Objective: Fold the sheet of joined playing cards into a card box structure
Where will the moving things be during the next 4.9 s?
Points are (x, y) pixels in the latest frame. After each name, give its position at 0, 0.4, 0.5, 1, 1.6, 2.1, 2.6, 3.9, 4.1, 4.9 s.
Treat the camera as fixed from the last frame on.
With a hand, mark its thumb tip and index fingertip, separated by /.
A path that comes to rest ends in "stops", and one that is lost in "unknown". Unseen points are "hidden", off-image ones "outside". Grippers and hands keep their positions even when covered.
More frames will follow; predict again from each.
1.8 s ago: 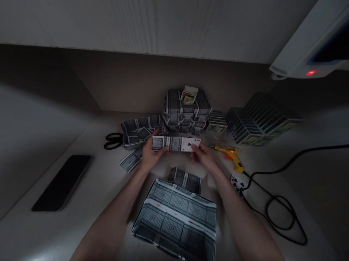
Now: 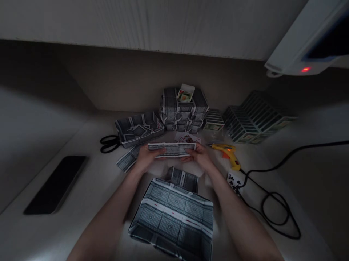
left hand: (166, 151)/(163, 145) (166, 150)/(162, 146) (166, 150)/(163, 146) (166, 150)/(163, 146) (166, 150)/(163, 146) (168, 151)/(164, 147) (170, 150)/(166, 146) (169, 147)/(165, 143) (170, 147)/(166, 143) (174, 150)/(170, 150)
right hand: (187, 150)/(188, 147) (186, 150)/(188, 146) (185, 150)/(188, 146) (185, 152)/(188, 148) (185, 153)/(185, 151) (182, 154)/(182, 152) (181, 155)/(182, 150) (188, 146)/(189, 140) (184, 148)/(187, 138) (182, 149)/(184, 154)

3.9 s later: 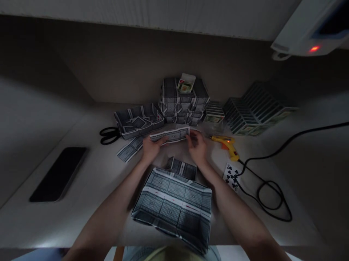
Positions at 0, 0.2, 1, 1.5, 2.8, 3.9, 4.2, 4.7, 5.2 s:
folded strip of joined playing cards: (170, 136) (169, 136) (174, 141) (183, 132) (178, 146) (178, 150) (175, 149) (173, 143) (171, 143)
large playing-card box tray: (173, 206) (173, 206) (173, 206) (173, 206) (173, 206) (173, 206) (173, 206) (173, 206) (168, 195)
small pile of folded cards: (182, 168) (182, 168) (182, 168) (182, 168) (174, 154) (171, 150) (173, 151) (171, 144) (168, 144)
left hand: (168, 138)/(165, 135) (169, 138)/(166, 135) (173, 141)/(170, 141) (169, 136)/(171, 145) (157, 132)/(159, 141) (157, 132)/(160, 135) (174, 157)/(175, 138) (171, 146)/(172, 136) (164, 170)/(166, 174)
right hand: (188, 137)/(189, 132) (184, 139)/(187, 130) (182, 140)/(184, 145) (193, 133)/(193, 138) (188, 137)/(187, 133) (184, 140)/(182, 141) (185, 139)/(183, 142) (188, 139)/(185, 134) (192, 139)/(188, 140)

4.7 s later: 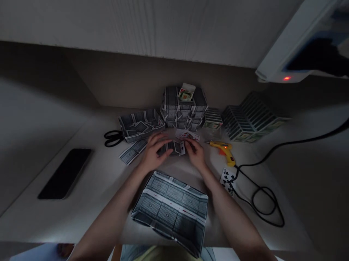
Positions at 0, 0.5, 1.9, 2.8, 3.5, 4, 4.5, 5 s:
large playing-card box tray: (172, 208) (167, 197) (165, 177) (165, 177) (165, 180) stops
small folded card piece: hidden hidden hidden hidden (168, 146) (170, 151) (166, 152) (165, 153)
left hand: (171, 150)/(172, 141) (164, 173)/(165, 176) (144, 124)/(142, 122) (140, 120)/(143, 112) (165, 150)/(167, 150) (164, 153)/(169, 150) (161, 154)/(162, 154) (160, 155)/(161, 155)
right hand: (187, 144)/(184, 139) (191, 144)/(187, 145) (193, 150)/(189, 148) (185, 160)/(182, 153) (178, 152)/(175, 145) (173, 154)/(172, 150) stops

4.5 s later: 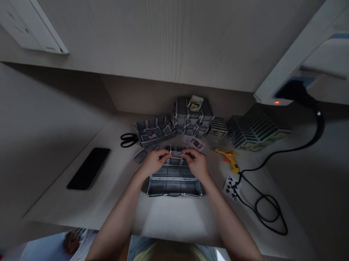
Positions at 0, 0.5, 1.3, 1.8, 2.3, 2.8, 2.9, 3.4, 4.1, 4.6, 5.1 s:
right hand: (183, 154)/(181, 153) (182, 155)/(180, 154) (182, 155)/(181, 155) (182, 157)/(178, 154) (182, 157)/(180, 157) (182, 159)/(176, 154) (182, 159)/(175, 153) (184, 160)/(174, 154) (184, 159)/(174, 155) (181, 159)/(174, 156) (180, 159)/(174, 158)

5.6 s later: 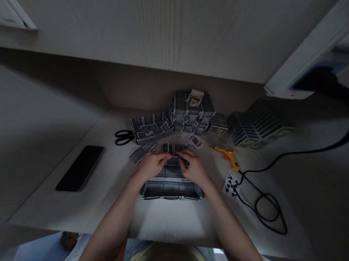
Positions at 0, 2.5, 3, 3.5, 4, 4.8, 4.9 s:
small folded card piece: hidden hidden hidden (159, 123) (176, 141) (199, 151) (196, 152)
left hand: (169, 158)/(173, 156) (171, 158)/(172, 157) (156, 130)/(160, 128) (157, 127)/(157, 125) (177, 141)/(179, 131) (191, 149)/(190, 149) (187, 151)/(186, 150)

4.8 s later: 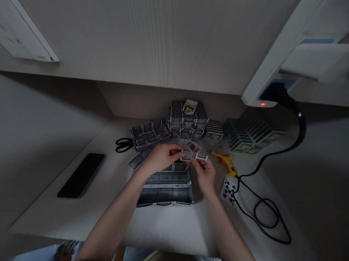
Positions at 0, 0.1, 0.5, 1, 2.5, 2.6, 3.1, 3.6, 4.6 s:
small folded card piece: (193, 156) (191, 157) (191, 159) (190, 160) (182, 163) stops
left hand: (185, 154)/(185, 155) (182, 156)/(181, 155) (175, 164)/(176, 161) (168, 164)/(172, 163) (177, 167)/(174, 167) (177, 165)/(173, 168) (177, 167)/(175, 169) (176, 165)/(178, 164) (177, 165)/(182, 161)
right hand: (193, 160)/(194, 157) (192, 160)/(195, 154) (191, 161)/(196, 158) (190, 163)/(195, 159) (185, 166)/(185, 164) (185, 166)/(185, 164) (185, 166)/(185, 163) (191, 163)/(188, 163) (189, 164)/(189, 163)

